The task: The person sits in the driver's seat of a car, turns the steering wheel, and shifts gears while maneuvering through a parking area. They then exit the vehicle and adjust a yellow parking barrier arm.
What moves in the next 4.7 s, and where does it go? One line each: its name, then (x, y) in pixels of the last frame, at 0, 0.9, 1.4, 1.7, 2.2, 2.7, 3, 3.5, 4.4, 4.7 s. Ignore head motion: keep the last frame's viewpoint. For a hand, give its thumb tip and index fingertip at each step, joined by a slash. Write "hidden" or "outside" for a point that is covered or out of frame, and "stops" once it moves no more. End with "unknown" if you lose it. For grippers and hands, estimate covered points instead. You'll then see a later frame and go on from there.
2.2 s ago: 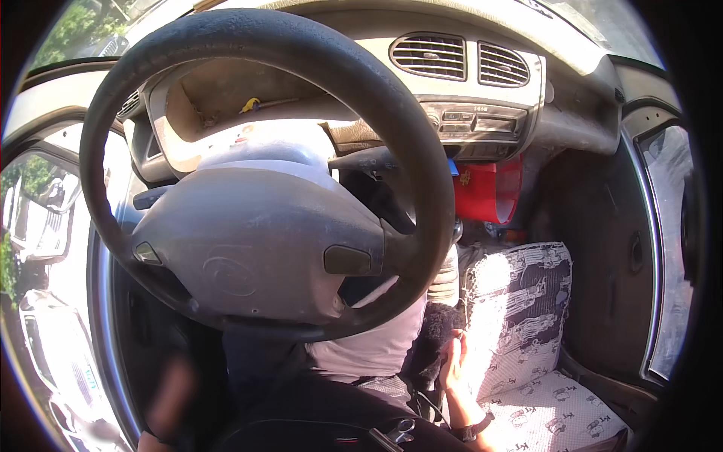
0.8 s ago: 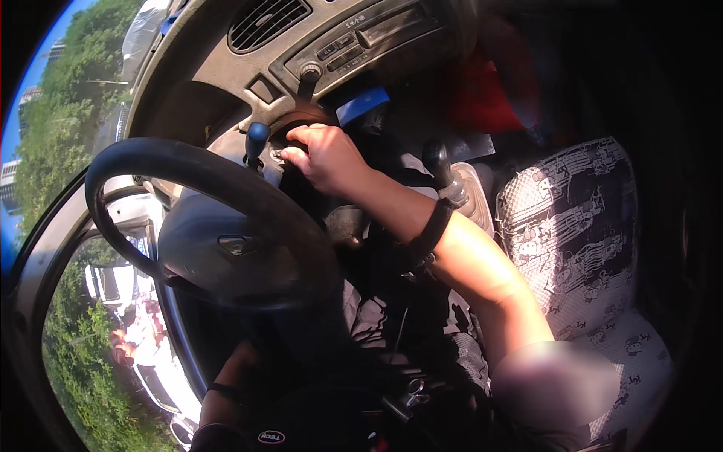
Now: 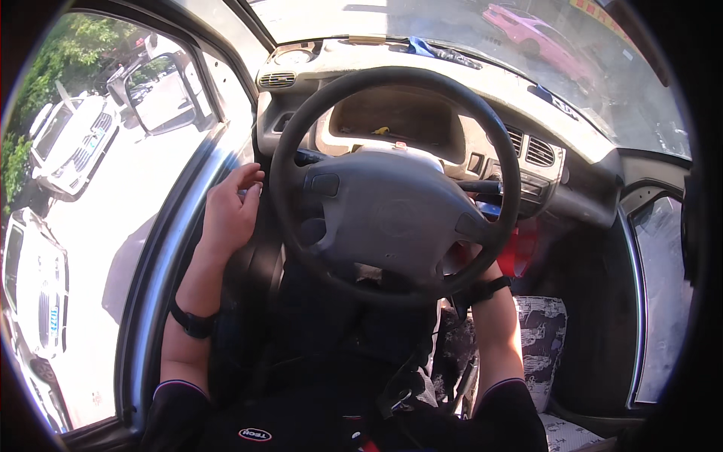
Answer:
steering wheel: (393, 203) (393, 199) (381, 193) (383, 197) (387, 206) (387, 206) (387, 206) (387, 206) (399, 197) (392, 195)
gear shift lever: hidden hidden hidden hidden hidden (470, 257) (479, 263) (479, 263) (469, 286) (470, 273)
left hand: (256, 185)/(258, 167) (387, 60)/(371, 83) (379, 61)/(369, 65) unknown
right hand: (446, 203)/(442, 194) (459, 212)/(455, 208) (452, 195)/(449, 193) (456, 184)/(451, 184) (455, 187)/(448, 188) (470, 216)/(459, 219) (480, 228)/(470, 231) (476, 308)/(477, 308) (459, 269)/(469, 267) (455, 249)/(466, 248)

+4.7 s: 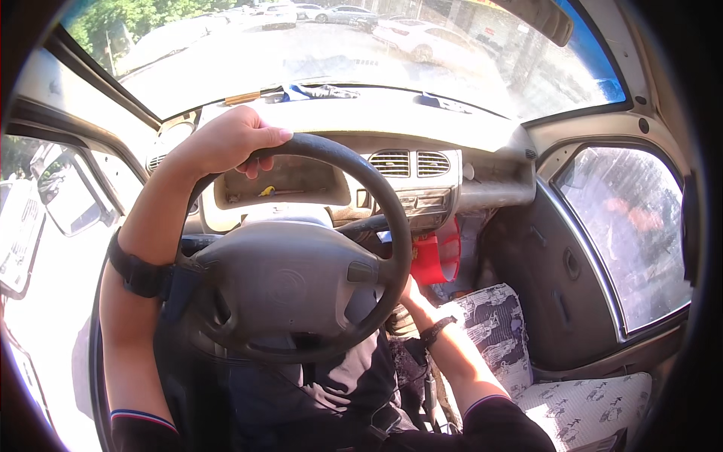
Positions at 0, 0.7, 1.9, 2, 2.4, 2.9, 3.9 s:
steering wheel: (291, 258) (289, 259) (239, 243) (250, 241) (280, 232) (302, 232) (287, 238)
left hand: (290, 135)/(268, 162) (329, 145)/(301, 150) (149, 218)/(158, 223) (156, 242)/(167, 247) (249, 335)/(267, 335) (229, 322)/(231, 308) (282, 150)/(256, 146)
right hand: (383, 279)/(394, 273) (427, 371)/(419, 386) (393, 348)/(395, 342) (386, 343)/(386, 336) (376, 301)/(360, 299) (419, 252)/(396, 252) (415, 194)/(399, 208)

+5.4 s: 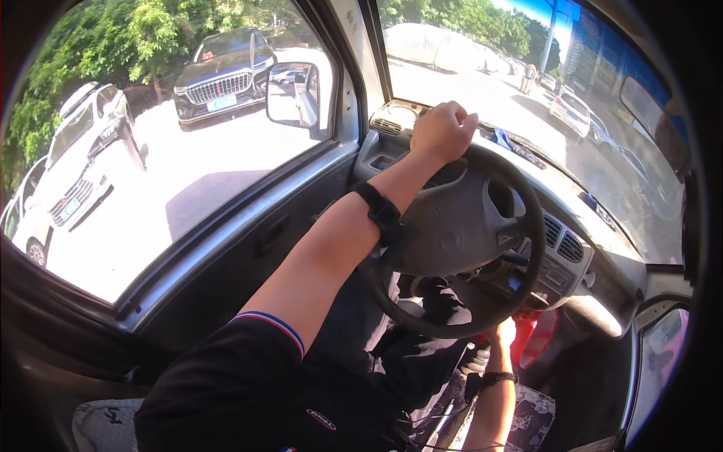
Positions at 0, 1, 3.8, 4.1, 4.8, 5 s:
steering wheel: (450, 235) (440, 230) (443, 253) (447, 251) (434, 243) (443, 257)
gear shift lever: (493, 337) (486, 346) (484, 386) stops
left hand: (477, 121)/(465, 124) (402, 238)/(417, 204) (498, 340)/(501, 331) (499, 341)/(502, 330) (492, 334)/(496, 324) (505, 216)/(505, 188)
right hand: (487, 316)/(496, 319) (483, 345)/(486, 346) unknown

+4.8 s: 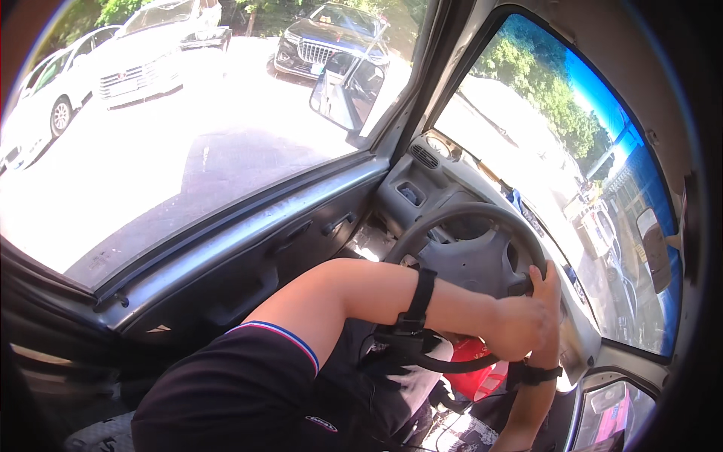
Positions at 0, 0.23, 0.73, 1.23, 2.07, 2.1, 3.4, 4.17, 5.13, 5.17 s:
steering wheel: (463, 277) (470, 290) (479, 284) (479, 272) (480, 275) (487, 262) (473, 269) (465, 275) (473, 264) (479, 270)
left hand: (520, 353)/(522, 346) (535, 262)/(536, 240) (532, 238)/(523, 217) (483, 204)/(464, 198) (444, 340)/(441, 341) (455, 328)/(453, 328) (415, 262)/(408, 264) (403, 287)/(403, 292) (461, 197)/(458, 175) (470, 199)/(466, 179)
right hand: (536, 269)/(544, 270) (537, 272)/(540, 274) (543, 266)/(554, 255) (534, 303)/(554, 290) (545, 247)/(546, 248) (536, 226)/(538, 231) (428, 355)/(418, 359) (459, 350)/(439, 354) (516, 322)/(502, 322) (521, 322)/(507, 322)

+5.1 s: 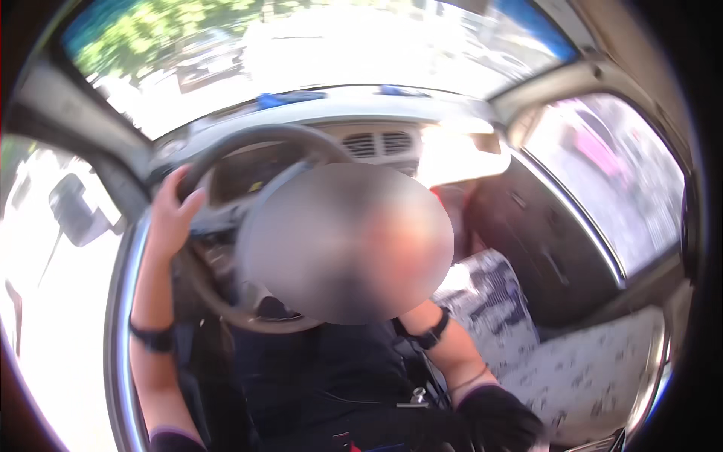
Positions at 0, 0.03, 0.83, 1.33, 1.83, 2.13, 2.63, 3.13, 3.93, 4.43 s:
steering wheel: (277, 232) (288, 230) (292, 227) (292, 224) (289, 227) (281, 227) (290, 222) (292, 226) (276, 242) (276, 224)
left hand: (201, 192)/(187, 167) (210, 184)/(196, 162) (215, 179)/(211, 188) (198, 187)/(202, 195) (186, 181)/(192, 190) (181, 194)/(186, 200) (207, 267)/(217, 264) (263, 317)/(272, 310) (270, 175)/(273, 162) (278, 115)/(261, 129)
right hand: (383, 227)/(369, 237) (389, 221)/(375, 232) (374, 149)/(374, 145) (367, 185)/(373, 169) (359, 188)/(368, 172) (353, 190)/(360, 175) (396, 239)/(387, 229) (391, 271)/(365, 278) (216, 184)/(217, 177) (196, 312)/(186, 295)

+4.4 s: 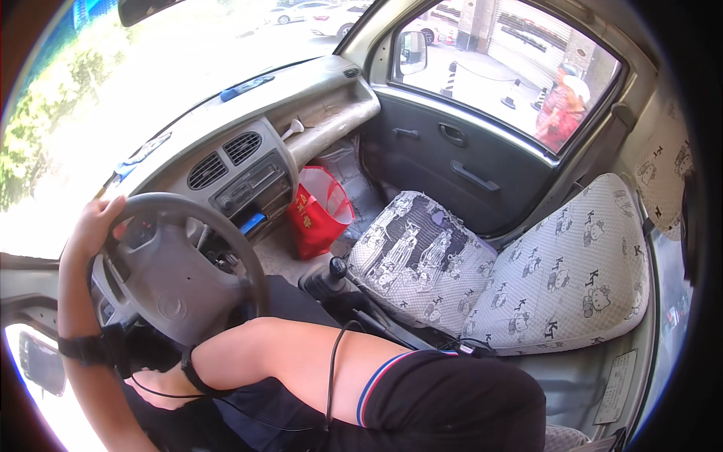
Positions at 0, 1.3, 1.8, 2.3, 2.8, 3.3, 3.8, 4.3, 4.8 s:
left hand: (116, 202)/(115, 219) (96, 257)/(101, 275) (97, 265)/(101, 272) (107, 311)/(118, 320) (105, 321)/(116, 323) (100, 326)/(112, 324) (96, 325)/(107, 322) (93, 321)/(102, 319) (94, 246)/(98, 252)
right hand: (169, 394)/(155, 384) (250, 266)/(260, 265) (264, 262)/(275, 261) (289, 265)/(305, 276) (344, 249)/(348, 245) (341, 274)/(335, 252) (339, 281)/(333, 256) (337, 281)/(334, 255) (331, 270)/(325, 245)

